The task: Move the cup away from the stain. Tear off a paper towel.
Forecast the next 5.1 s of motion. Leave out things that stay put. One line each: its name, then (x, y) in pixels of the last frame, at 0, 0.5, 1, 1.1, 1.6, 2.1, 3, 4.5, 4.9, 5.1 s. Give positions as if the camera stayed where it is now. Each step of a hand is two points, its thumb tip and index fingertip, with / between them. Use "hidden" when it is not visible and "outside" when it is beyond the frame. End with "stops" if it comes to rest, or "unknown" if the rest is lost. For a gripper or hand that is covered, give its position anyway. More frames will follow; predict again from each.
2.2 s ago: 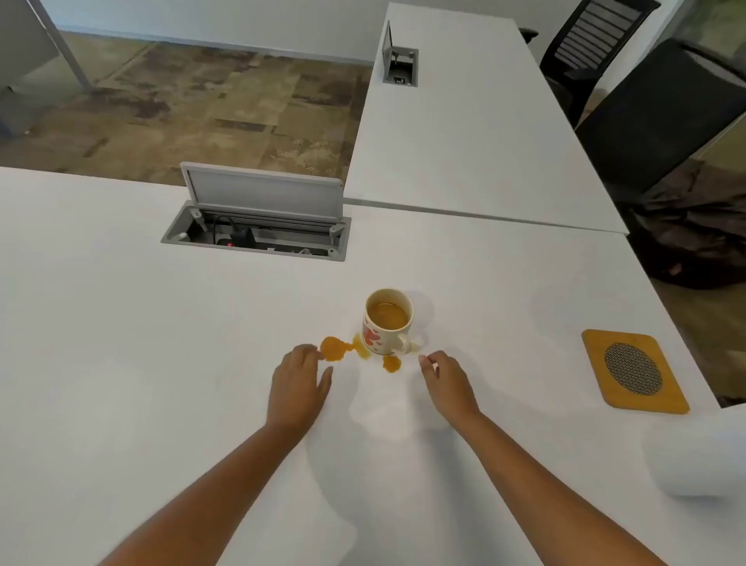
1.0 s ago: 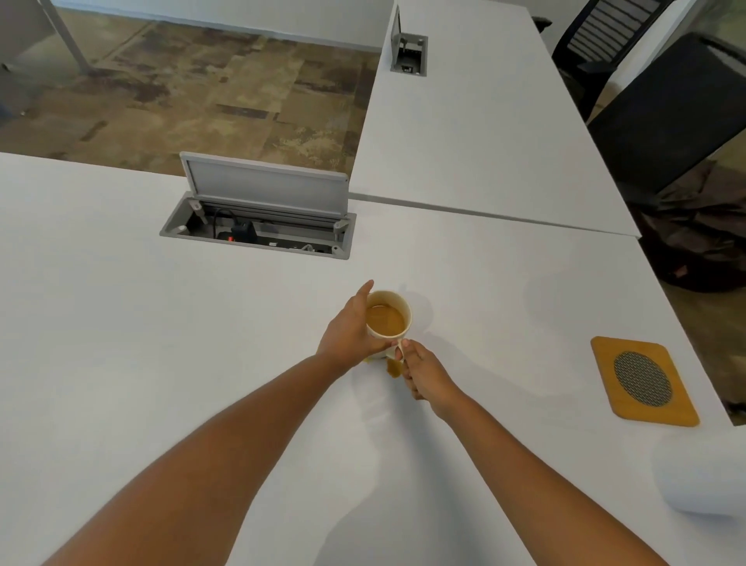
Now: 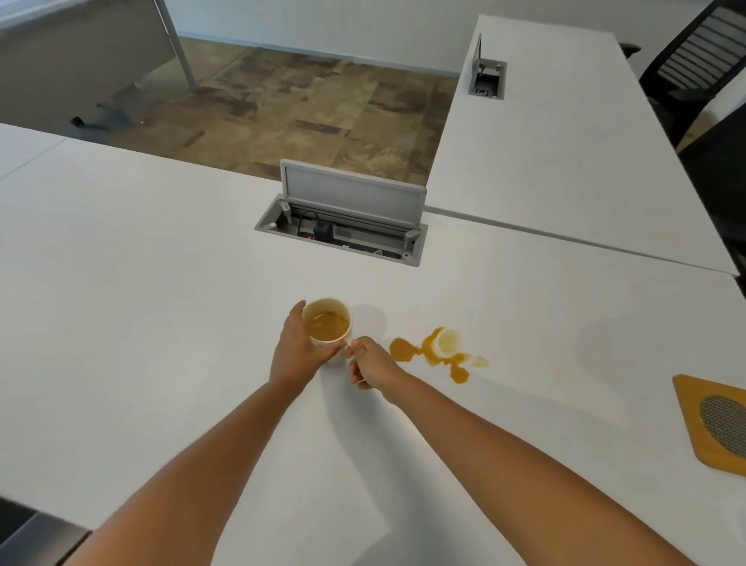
white paper towel roll: outside outside outside outside outside outside (704, 439) (614, 360) stops
white paper towel sheet: hidden hidden hidden hidden hidden hidden hidden (723, 479) (727, 479) (743, 481)
left hand: (349, 343)/(303, 301) (352, 342)/(309, 300) (422, 358)/(431, 325) (443, 366)/(450, 335) (595, 407)/(602, 365) (737, 496)/outside (732, 461)/outside (642, 377)/(685, 351) (672, 397)/(677, 356) (678, 390)/(679, 359)
right hand: (359, 338)/(348, 351) (364, 337)/(360, 342) (449, 353)/(450, 344) (467, 357)/(468, 347) (603, 390)/(607, 377) outside outside outside outside outside

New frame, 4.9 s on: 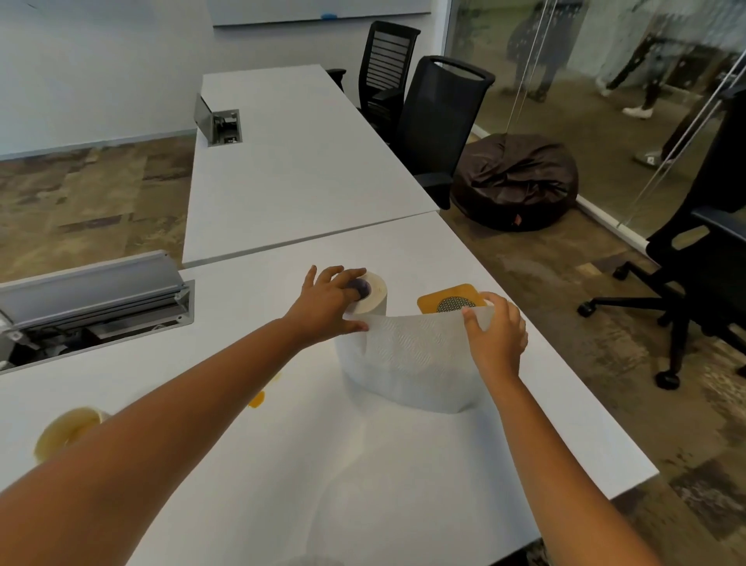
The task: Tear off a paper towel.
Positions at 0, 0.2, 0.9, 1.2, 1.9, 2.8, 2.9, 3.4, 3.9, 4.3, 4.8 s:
white paper towel sheet: (424, 359) (417, 357) (421, 364) (422, 367) (421, 378) (404, 419) (413, 414) (432, 385) (434, 408) (430, 410) (421, 413)
left hand: (365, 326)/(362, 295) (365, 319)/(362, 296) (371, 321)/(365, 299) (371, 323)/(361, 296) (372, 312)/(362, 293) (352, 337)/(361, 293) (355, 335)/(361, 295) (358, 333)/(360, 297) (359, 330)/(360, 296) (359, 327)/(358, 293) (366, 327)/(360, 290)
right hand: (466, 306)/(483, 296) (418, 308)/(427, 294) (395, 311)/(400, 316) (398, 311)/(403, 316) (396, 312)/(403, 315) (401, 363)/(415, 367) (407, 359)/(421, 350) (430, 332)/(441, 328) (436, 363)/(447, 345) (443, 364)/(455, 350) (423, 358)/(443, 325)

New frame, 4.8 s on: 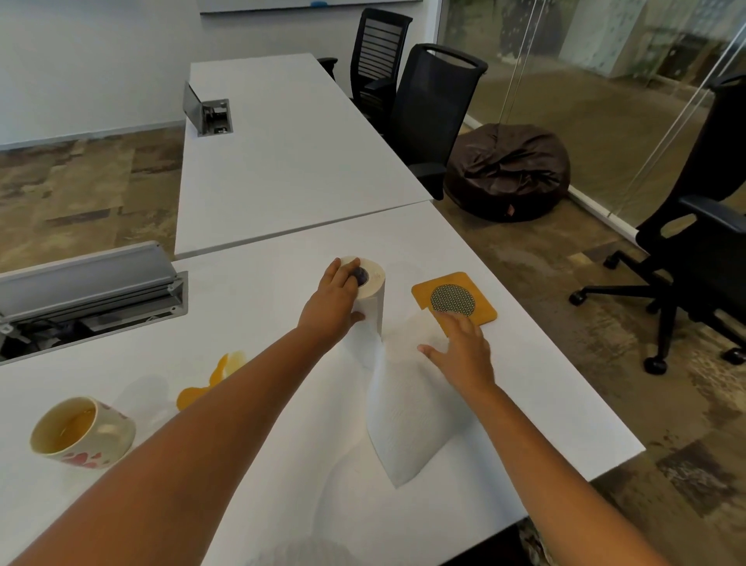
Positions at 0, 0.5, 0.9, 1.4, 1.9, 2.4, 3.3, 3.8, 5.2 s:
white paper towel sheet: (416, 397) (401, 417) (406, 412) (408, 411) (405, 409) (418, 417) (415, 410) (421, 409) (303, 393)
left hand: (361, 313)/(355, 277) (360, 313)/(354, 278) (360, 312)/(354, 283) (361, 312)/(355, 281) (361, 312)/(355, 285) (360, 310)/(354, 280) (361, 312)/(354, 278) (360, 312)/(354, 280) (368, 315)/(363, 290)
right hand: (418, 343)/(437, 311) (378, 339)/(383, 340) (376, 338)/(381, 343) (376, 341)/(379, 342) (379, 342)/(380, 342) (380, 367)/(389, 357) (395, 360)/(403, 363) (404, 362)/(411, 362) (352, 366)/(352, 376)

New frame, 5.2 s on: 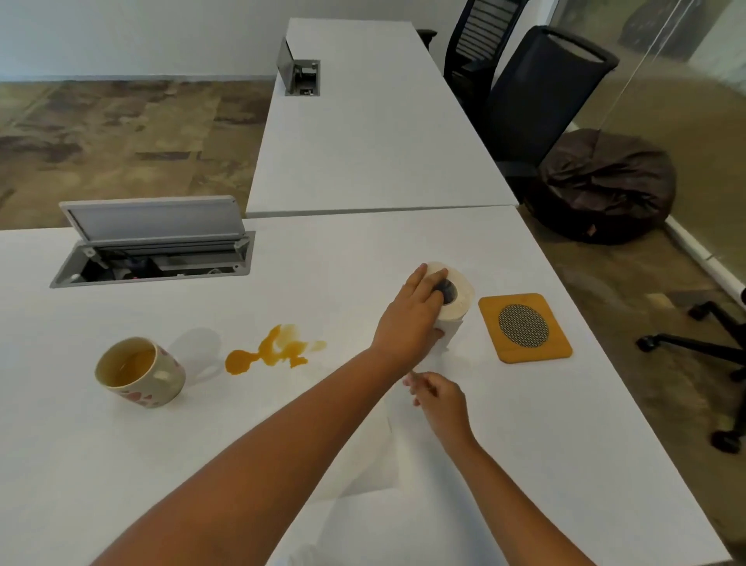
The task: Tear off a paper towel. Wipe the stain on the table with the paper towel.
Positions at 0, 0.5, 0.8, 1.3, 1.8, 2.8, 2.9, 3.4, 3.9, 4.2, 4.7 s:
white paper towel roll: (445, 309) (561, 380) (607, 401) (600, 394) (567, 412) stops
white paper towel sheet: (367, 455) (367, 455) (367, 455) (367, 455) (367, 455) (320, 434) (312, 423) (269, 367) (253, 350) (262, 353) (262, 355)
left hand: (441, 328)/(440, 298) (572, 391)/(583, 346) (600, 433)/(626, 381) (525, 414)/(529, 383) (293, 436)/(288, 425) (261, 438)/(264, 448) (251, 431)/(253, 439) (215, 374)/(211, 378) (243, 385)/(234, 361) (257, 391)/(248, 365) (258, 397)/(253, 370)

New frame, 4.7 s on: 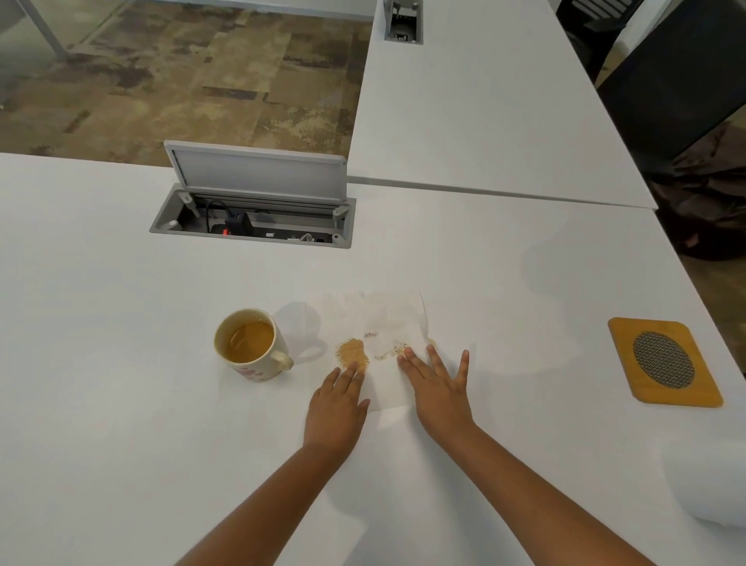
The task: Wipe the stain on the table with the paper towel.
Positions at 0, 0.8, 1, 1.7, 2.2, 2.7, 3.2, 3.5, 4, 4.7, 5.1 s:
white paper towel sheet: (375, 348) (391, 367) (392, 365) (390, 361) (392, 366) (390, 376) (391, 368) (377, 358) (366, 366) (393, 389) (383, 393)
left hand: (366, 391)/(359, 359) (360, 375)/(356, 342) (368, 358)/(361, 325) (352, 351)/(345, 320) (351, 356)/(343, 322) (354, 364)/(347, 334) (359, 350)/(350, 324) (347, 336)/(357, 310) (331, 365)/(340, 333) (336, 407)/(326, 367) (335, 409)/(324, 366)
right hand: (432, 381)/(405, 346) (423, 375)/(420, 347) (410, 348)/(415, 319) (412, 344)/(413, 319) (419, 354)/(417, 330) (414, 372)/(420, 346) (402, 342)/(428, 322) (377, 330)/(381, 310) (362, 349)/(363, 327) (396, 409)/(427, 349) (409, 405)/(409, 381)

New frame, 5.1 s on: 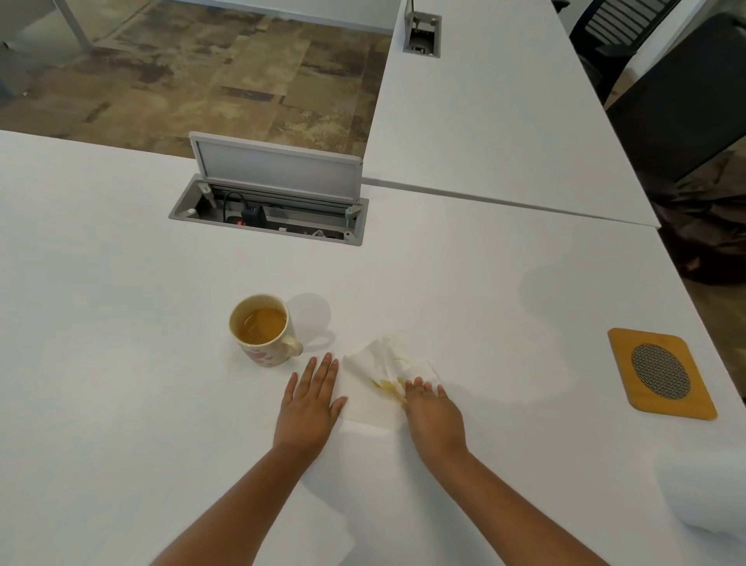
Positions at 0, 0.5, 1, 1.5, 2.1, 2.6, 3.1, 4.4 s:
white paper towel sheet: (388, 382) (474, 318) (396, 346) (431, 347) (443, 366) (381, 411) (485, 376) (419, 320)
left hand: (341, 396)/(330, 355) (332, 400)/(329, 366) (330, 401)/(326, 369) (329, 396)/(315, 358) (323, 391)/(313, 358) (335, 400)/(315, 361) (336, 399)/(313, 356) (330, 392)/(316, 363)
right hand: (411, 398)/(412, 376) (506, 340)/(484, 316) (384, 393)/(387, 352) (419, 349)/(402, 314) (425, 381)/(418, 358) (352, 453)/(326, 437) (474, 393)/(462, 356) (416, 334)/(396, 314)

